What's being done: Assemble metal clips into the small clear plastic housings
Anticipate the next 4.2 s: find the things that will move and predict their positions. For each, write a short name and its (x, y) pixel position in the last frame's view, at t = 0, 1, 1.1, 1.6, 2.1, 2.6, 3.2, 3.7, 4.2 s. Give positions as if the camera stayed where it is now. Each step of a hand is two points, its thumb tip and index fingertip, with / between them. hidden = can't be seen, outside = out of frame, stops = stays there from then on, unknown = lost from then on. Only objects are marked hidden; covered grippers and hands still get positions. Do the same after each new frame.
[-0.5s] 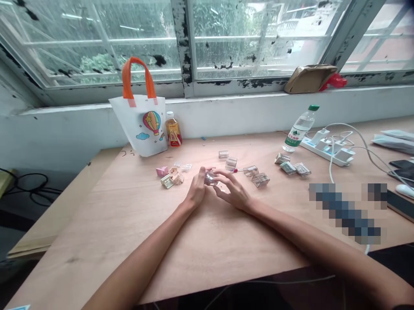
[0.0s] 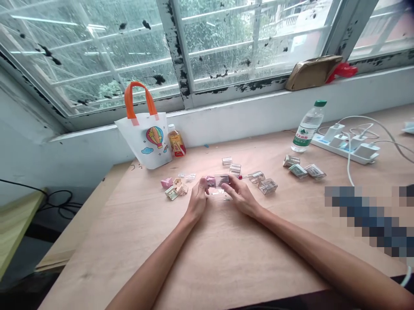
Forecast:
pink paper insert: (211, 182) (207, 187) (201, 180) (188, 192) (187, 196) stops
small clear plastic housing: (223, 181) (228, 176) (227, 176) (241, 172) (247, 180) stops
green paper insert: (298, 171) (298, 171) (298, 171) (298, 171) (298, 171) (295, 174) (216, 185) (217, 184) (221, 183)
small clear plastic housing: (298, 171) (298, 171) (298, 171) (298, 171) (298, 171) (295, 174) (217, 185) (218, 184) (224, 183)
left hand: (202, 178)/(214, 184) (209, 190)/(209, 181) (205, 186)/(204, 176) (187, 191)/(191, 184) (224, 212)/(210, 189) (239, 193)/(227, 175) (202, 187)/(204, 181) (215, 184)/(220, 179) (221, 189)/(222, 180)
right hand: (223, 186)/(217, 180) (231, 180)/(230, 171) (231, 179)/(231, 171) (242, 184)/(235, 178) (309, 162)/(304, 150) (291, 179)/(291, 172) (222, 197)/(214, 185) (223, 190)/(216, 180) (228, 183)/(224, 177)

